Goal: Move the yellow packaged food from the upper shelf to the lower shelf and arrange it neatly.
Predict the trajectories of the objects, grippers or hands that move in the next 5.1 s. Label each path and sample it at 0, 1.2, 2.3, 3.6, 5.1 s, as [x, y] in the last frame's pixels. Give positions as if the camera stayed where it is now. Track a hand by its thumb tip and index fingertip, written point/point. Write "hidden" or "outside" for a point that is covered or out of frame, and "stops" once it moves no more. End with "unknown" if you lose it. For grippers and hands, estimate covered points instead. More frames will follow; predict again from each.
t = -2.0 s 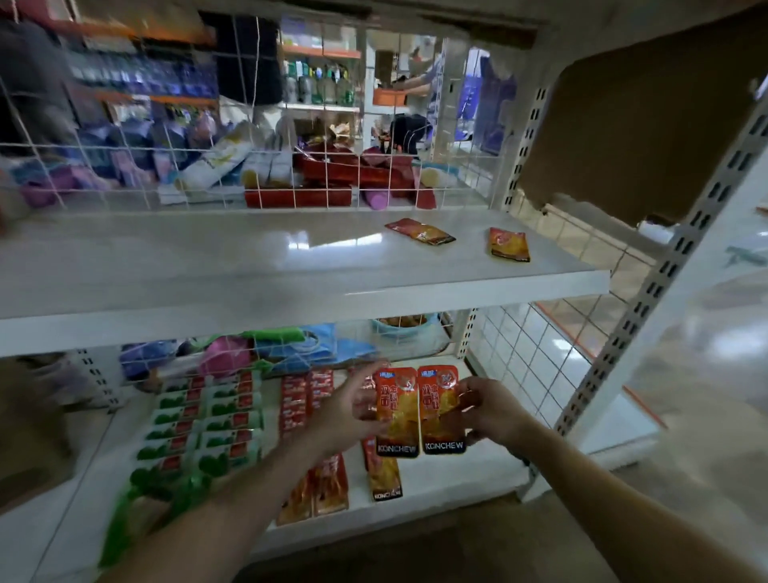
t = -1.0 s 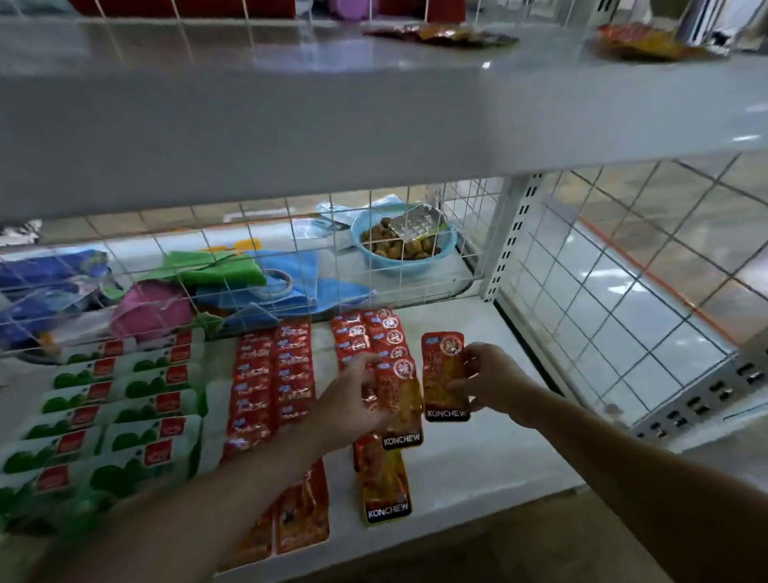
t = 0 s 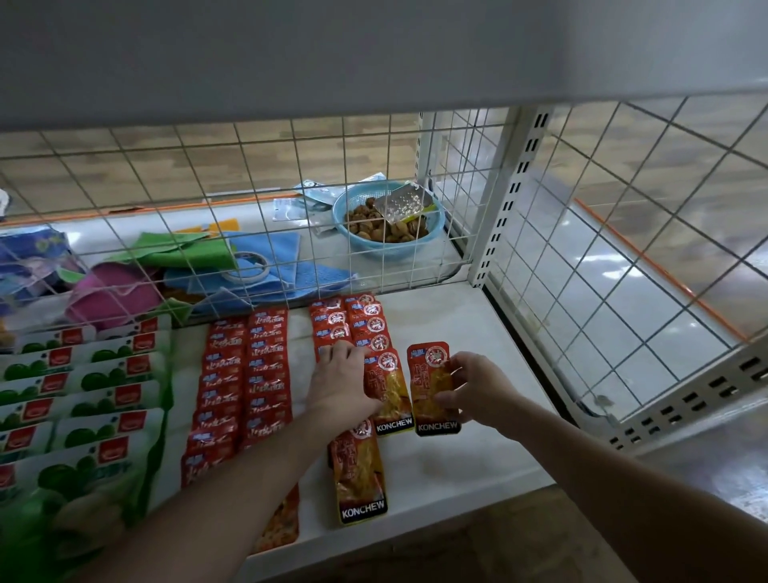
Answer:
red and yellow Konchew snack packet: [433, 388] [391, 418] stops
red and yellow Konchew snack packet: outside outside outside outside [523, 28]
left hand: [388, 396]/[367, 339] [353, 374]/[347, 342] [377, 458]/[363, 293] outside outside
right hand: [434, 398]/[440, 374] [392, 400]/[413, 374] [474, 442]/[524, 330] outside outside

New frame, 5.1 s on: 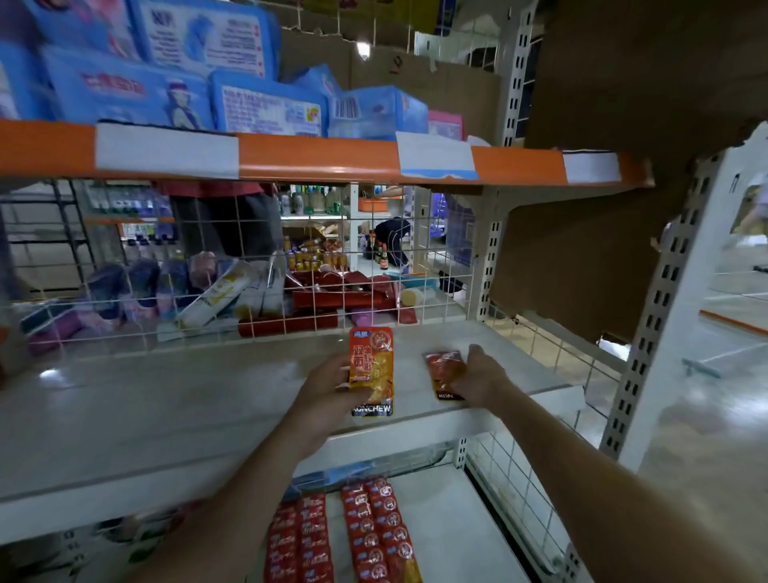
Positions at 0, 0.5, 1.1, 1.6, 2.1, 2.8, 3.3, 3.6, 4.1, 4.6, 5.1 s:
red and yellow Konchew snack packet: [372, 371] [368, 365] [383, 374] [404, 423] [406, 537] [394, 569] [401, 567] [413, 574] outside outside hidden
red and yellow Konchew snack packet: [446, 374] [422, 365] [431, 380] [463, 419] [459, 531] [436, 557] [432, 563] [443, 565] [441, 582] outside outside
left hand: [369, 399]/[369, 364] [368, 390]/[367, 358] [375, 401]/[374, 367] [394, 451]/[391, 420] [400, 572]/[394, 533] outside/[386, 521] [402, 579]/[400, 528] [416, 575]/[412, 538] outside/[401, 546] outside/[400, 544] [393, 577]/[384, 545]
right hand: [448, 380]/[464, 362] [429, 391]/[427, 361] [433, 402]/[438, 383] [470, 450]/[473, 418] [467, 565]/[463, 525] [442, 572]/[441, 551] [439, 578]/[436, 558] [451, 579]/[447, 562] outside/[444, 573] outside/[434, 578] outside

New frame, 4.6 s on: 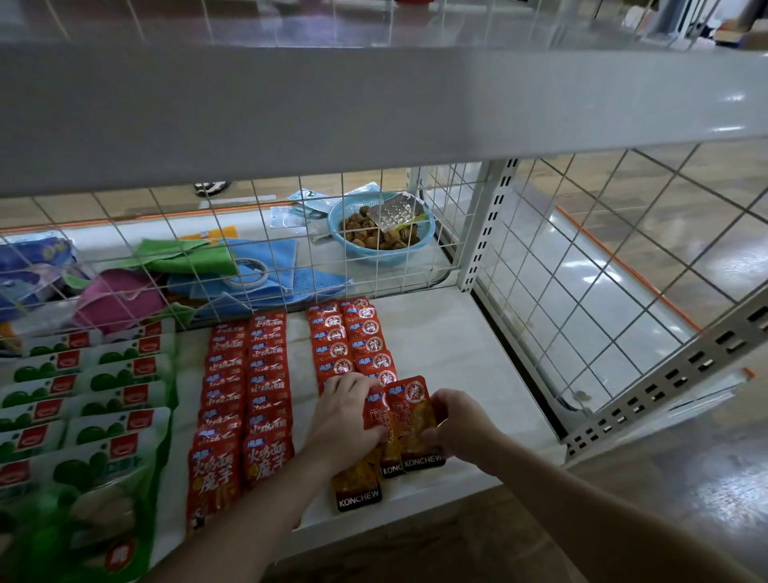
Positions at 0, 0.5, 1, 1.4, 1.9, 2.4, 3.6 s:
red and yellow Konchew snack packet: [415, 424] [400, 446] stops
left hand: [391, 418]/[379, 374] [366, 411]/[356, 374] [358, 443]/[353, 398] [360, 477]/[365, 420] [325, 490]/[328, 434] [198, 522]/[212, 452] outside
right hand: [421, 430]/[422, 412] [405, 449]/[414, 427] [402, 452]/[412, 413] [392, 466]/[384, 404] [382, 463]/[380, 398] [261, 519]/[242, 442] [90, 557]/[58, 484]

